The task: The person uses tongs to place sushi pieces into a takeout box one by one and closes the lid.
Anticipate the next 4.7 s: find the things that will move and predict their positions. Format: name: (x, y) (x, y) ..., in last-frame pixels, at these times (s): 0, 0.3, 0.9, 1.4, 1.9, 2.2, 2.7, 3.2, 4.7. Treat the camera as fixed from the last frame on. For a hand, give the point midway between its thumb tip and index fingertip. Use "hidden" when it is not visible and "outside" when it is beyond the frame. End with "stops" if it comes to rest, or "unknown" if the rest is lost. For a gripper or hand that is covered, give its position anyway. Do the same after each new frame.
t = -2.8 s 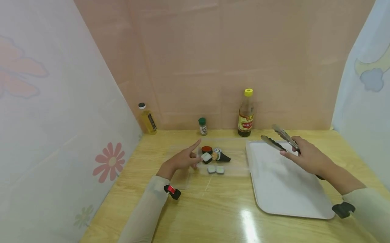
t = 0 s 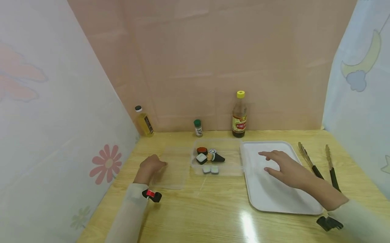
clear plastic takeout box lid: (171, 167) (172, 167) (176, 155) (183, 140) (203, 141) (213, 148) (216, 153) stops
left hand: (164, 167) (162, 170) (165, 144) (176, 134) (204, 149) (215, 159) (219, 167) (218, 164) (211, 146)
right hand: (266, 163) (250, 168) (248, 171) (248, 171) (250, 167) (249, 158) (244, 166) (245, 165) (233, 151)

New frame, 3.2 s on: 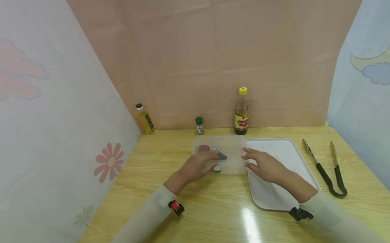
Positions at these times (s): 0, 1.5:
left hand: (221, 162) (213, 144)
right hand: (248, 163) (236, 149)

